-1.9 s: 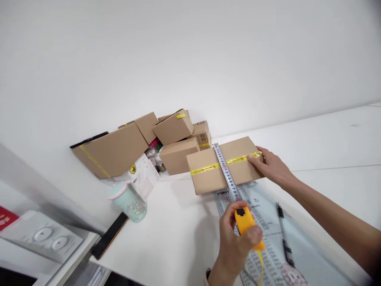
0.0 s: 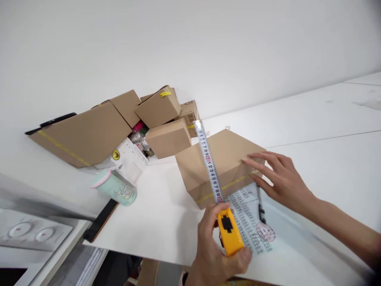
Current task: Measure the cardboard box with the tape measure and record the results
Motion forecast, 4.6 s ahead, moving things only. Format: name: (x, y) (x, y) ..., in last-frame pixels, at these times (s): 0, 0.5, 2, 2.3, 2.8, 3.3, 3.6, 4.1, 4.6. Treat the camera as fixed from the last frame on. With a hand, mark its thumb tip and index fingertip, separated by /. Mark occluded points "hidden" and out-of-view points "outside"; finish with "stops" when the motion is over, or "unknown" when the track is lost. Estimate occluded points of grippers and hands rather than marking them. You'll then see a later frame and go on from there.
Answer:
yellow tape measure: (230, 232) (265, 279) (206, 159) stops
black and clear pen: (260, 203) (260, 203) (292, 198) (273, 189) (274, 187) stops
left hand: (248, 256)/(232, 209) outside/(260, 242) (253, 217)/(250, 212) (252, 222)/(247, 207) stops
right hand: (256, 173)/(243, 161) (306, 162)/(294, 168) (257, 190)/(258, 192) (244, 188)/(249, 191) (246, 190)/(255, 195) stops

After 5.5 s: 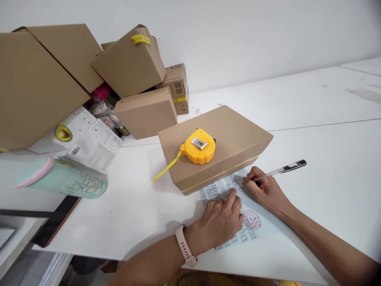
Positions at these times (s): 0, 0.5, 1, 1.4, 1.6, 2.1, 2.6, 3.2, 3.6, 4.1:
yellow tape measure: (199, 147) (199, 147) (199, 147) (199, 147) (199, 147) (199, 147) (199, 147) (199, 147) (200, 145) (276, 228)
black and clear pen: (275, 172) (270, 177) (269, 176) (271, 176) (270, 176) (272, 174) (271, 175) (280, 219) stops
left hand: (242, 216)/(238, 199) (242, 216)/(238, 200) (241, 215)/(238, 199) (242, 215)/(238, 199) (242, 215)/(238, 199) (241, 215)/(238, 198) (242, 216)/(238, 199) (218, 184)/(217, 172) (210, 155)/(191, 137) (296, 268)/(264, 200)
right hand: (241, 178)/(251, 185) (241, 181)/(249, 187) (242, 182)/(249, 187) (242, 181)/(250, 186) (242, 182)/(249, 187) (243, 181)/(250, 186) (243, 180)/(251, 185) (272, 181)/(257, 174) (278, 176)/(266, 168) (321, 189)/(264, 192)

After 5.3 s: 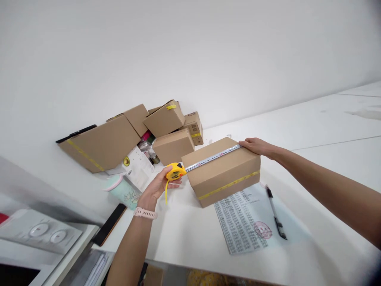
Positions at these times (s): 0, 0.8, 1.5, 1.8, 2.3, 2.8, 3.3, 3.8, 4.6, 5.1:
cardboard box with yellow tape stripe: (221, 170) (221, 170) (221, 170) (221, 170) (221, 170) (221, 170) (221, 170) (224, 164) (220, 151) (220, 151)
yellow tape measure: (175, 172) (176, 182) (235, 200) (255, 192) (259, 187) (261, 187) (212, 218) (185, 185) (236, 202) (251, 206)
left hand: (172, 167)/(179, 170) (178, 183)/(183, 178) (234, 189)/(239, 189) (252, 178)/(252, 181) (259, 174)/(259, 178) (265, 175)/(260, 179) (229, 217)/(202, 197) (191, 179)/(184, 174) (247, 201)/(236, 192) (267, 209)/(249, 197)
right hand: (237, 143)/(243, 149) (239, 135)/(243, 142) (222, 134)/(221, 139) (212, 140)/(209, 142) (212, 140)/(210, 146) (213, 139)/(211, 146) (261, 124)/(253, 127) (241, 138)/(242, 135) (230, 129)/(217, 125) (228, 130)/(214, 130)

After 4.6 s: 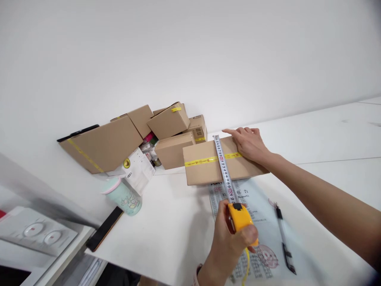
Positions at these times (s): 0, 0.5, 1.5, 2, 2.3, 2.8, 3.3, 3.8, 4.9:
cardboard box with yellow tape stripe: (225, 160) (225, 160) (226, 161) (231, 187) (235, 188) (235, 188) (235, 183) (233, 171) (230, 173)
yellow tape measure: (243, 223) (259, 229) (262, 232) (250, 282) (243, 268) (235, 252) (222, 177) (224, 163) (226, 164)
black and clear pen: (285, 238) (285, 238) (285, 238) (285, 238) (285, 238) (285, 238) (286, 245) (287, 231) (272, 199)
left hand: (256, 226)/(242, 210) (281, 238)/(258, 217) (286, 254)/(251, 212) outside/(245, 254) unknown
right hand: (238, 136)/(224, 131) (235, 138)/(220, 137) (234, 139)/(223, 134) (257, 192)/(251, 179) (286, 167)/(271, 172) (280, 232)/(281, 237) (279, 227)/(279, 229) (287, 227)/(282, 226) (253, 204)/(256, 210)

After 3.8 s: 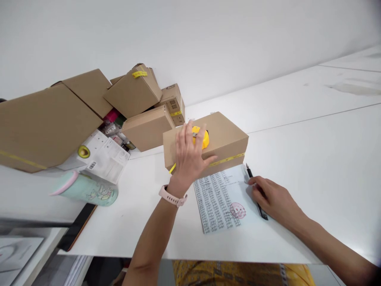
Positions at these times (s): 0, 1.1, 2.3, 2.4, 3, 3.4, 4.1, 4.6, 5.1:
black and clear pen: (256, 192) (246, 167) (249, 171) (249, 171) (251, 171) (253, 170) stops
left hand: (217, 156)/(208, 131) (237, 205)/(230, 188) stops
right hand: (256, 187)/(251, 186) (228, 174)/(231, 178) (231, 180)/(238, 184) (231, 180)/(239, 184) (232, 179)/(239, 183) stops

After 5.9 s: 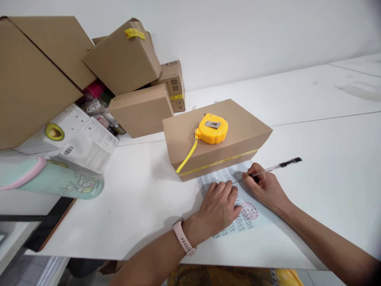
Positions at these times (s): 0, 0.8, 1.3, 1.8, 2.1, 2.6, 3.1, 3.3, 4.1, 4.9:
yellow tape measure: (213, 129) (213, 129) (211, 128) (242, 154) (228, 154) (142, 144) (147, 144) (147, 144) (207, 232) (242, 166)
black and clear pen: (271, 169) (250, 194) stops
left hand: (242, 206)/(238, 189) (242, 204)/(242, 192) (231, 136)/(210, 112) (282, 153)/(251, 137) (254, 154)/(244, 149) (136, 135)/(145, 138) (141, 134)/(150, 139) (141, 134)/(151, 139) unknown
right hand: (244, 175)/(250, 180) (263, 176)/(258, 177) (268, 175)/(254, 170) (323, 143)/(277, 163) (285, 133)/(273, 160) (258, 107)/(262, 118) (245, 113)/(241, 123) (245, 113)/(240, 124) (244, 86)/(244, 102) (210, 100)/(202, 105)

